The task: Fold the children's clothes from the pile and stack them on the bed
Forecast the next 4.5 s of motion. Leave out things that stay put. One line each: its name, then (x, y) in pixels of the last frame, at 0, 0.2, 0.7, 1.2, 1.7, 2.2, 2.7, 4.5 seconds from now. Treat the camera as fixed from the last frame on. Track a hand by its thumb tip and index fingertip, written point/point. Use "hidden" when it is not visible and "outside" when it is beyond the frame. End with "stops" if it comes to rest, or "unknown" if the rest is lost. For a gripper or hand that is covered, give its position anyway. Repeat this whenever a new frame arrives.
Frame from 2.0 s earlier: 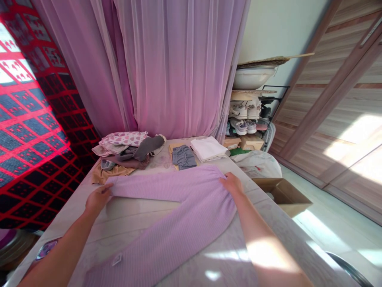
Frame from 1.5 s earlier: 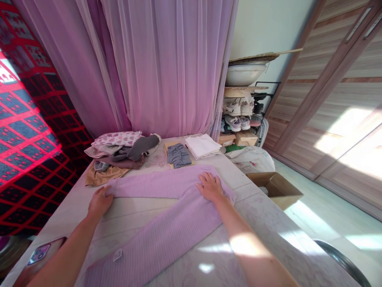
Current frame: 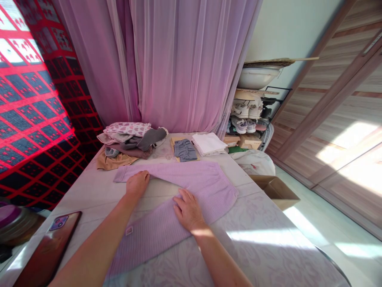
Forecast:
lilac ribbed children's pants: (186, 184) (186, 184) (185, 187) (185, 193) (183, 193) (180, 187) (181, 189) (177, 171)
left hand: (148, 176)/(149, 177) (148, 182)/(149, 176) (156, 203)/(159, 201) (162, 220)/(160, 221) (154, 209)/(152, 212) (150, 193)/(149, 193) (137, 224)/(143, 221) (126, 163)/(125, 162)
right hand: (176, 206)/(173, 200) (175, 207)/(172, 200) (179, 204)/(174, 203) (195, 198)/(189, 194) (193, 198)/(187, 193) (199, 198)/(193, 193) (216, 218)/(206, 209) (220, 156)/(219, 157)

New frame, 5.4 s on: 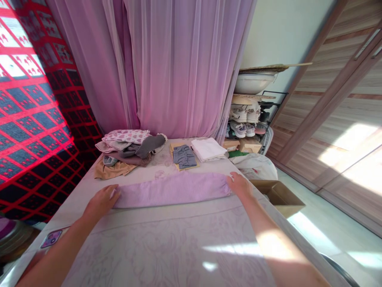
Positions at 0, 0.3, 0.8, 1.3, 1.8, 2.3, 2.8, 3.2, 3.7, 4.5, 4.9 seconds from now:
left hand: (119, 192)/(119, 188) (123, 189)/(121, 187) (122, 188)/(117, 187) (119, 185)/(117, 183) (118, 189)/(116, 187) (117, 197)/(114, 201) (118, 196)/(114, 200) (119, 197)/(114, 204) (112, 198)/(110, 204) (125, 195)/(117, 197) (120, 191)/(113, 188)
right hand: (228, 178)/(228, 176) (221, 177)/(225, 175) (224, 177)/(227, 173) (225, 176)/(227, 172) (223, 178)/(223, 173) (239, 189)/(237, 188) (227, 188)/(228, 192) (228, 186)/(227, 186) (234, 188)/(233, 186) (229, 185)/(232, 187) (230, 187)/(232, 185)

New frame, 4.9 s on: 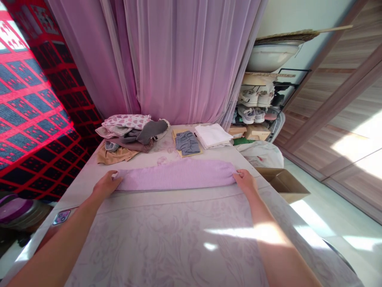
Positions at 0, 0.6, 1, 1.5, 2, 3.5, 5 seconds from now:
left hand: (122, 176)/(115, 173) (148, 181)/(149, 173) (166, 185)/(162, 174) (166, 185)/(162, 174) (168, 186)/(162, 174) (162, 177)/(157, 167) (142, 180)/(136, 171)
right hand: (233, 173)/(235, 171) (210, 172)/(210, 163) (196, 175)/(196, 168) (184, 169)/(184, 163) (177, 177)/(178, 168) (179, 166)/(177, 161) (199, 165)/(200, 161)

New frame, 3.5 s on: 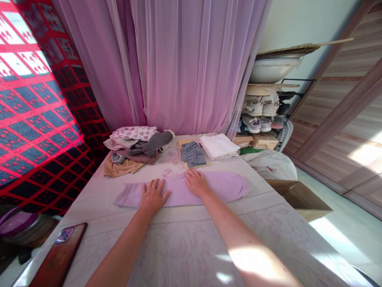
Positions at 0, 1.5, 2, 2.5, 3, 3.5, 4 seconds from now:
lilac ribbed children's pants: (184, 189) (184, 189) (183, 189) (185, 174) (184, 191) stops
left hand: (168, 191)/(163, 180) (148, 194)/(142, 184) (139, 188)/(138, 187) (122, 182)/(127, 181) (120, 200)/(127, 194) (118, 196)/(119, 199) (123, 196)/(120, 200)
right hand: (186, 179)/(184, 174) (207, 179)/(208, 173) (229, 177)/(225, 177) (245, 177)/(234, 171) (247, 191)/(234, 184) (209, 203)/(205, 202) (204, 208)/(200, 209)

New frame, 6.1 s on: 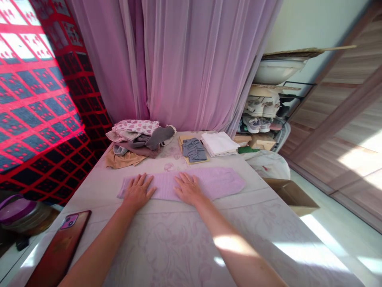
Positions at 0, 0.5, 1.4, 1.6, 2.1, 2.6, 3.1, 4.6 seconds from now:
right hand: (174, 188)/(174, 178) (212, 180)/(213, 172) (229, 175)/(226, 177) (225, 171)/(225, 171) (225, 167)/(226, 168) (206, 167)/(205, 169) (207, 165)/(206, 167) (216, 170)/(214, 167)

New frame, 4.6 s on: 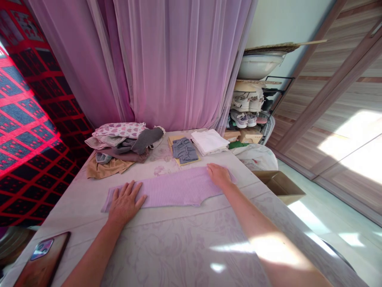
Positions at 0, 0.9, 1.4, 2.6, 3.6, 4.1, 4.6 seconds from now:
left hand: (144, 196)/(140, 183) (143, 196)/(140, 184) (143, 195)/(140, 183) (195, 205)/(198, 199) (195, 211)/(198, 204) (197, 213)/(201, 201) (197, 212)/(199, 200)
right hand: (207, 169)/(205, 167) (193, 179)/(191, 173) (208, 177)/(208, 170) (219, 191)/(215, 192) (222, 189)/(219, 191) (219, 189)/(217, 181) (207, 190)/(206, 181)

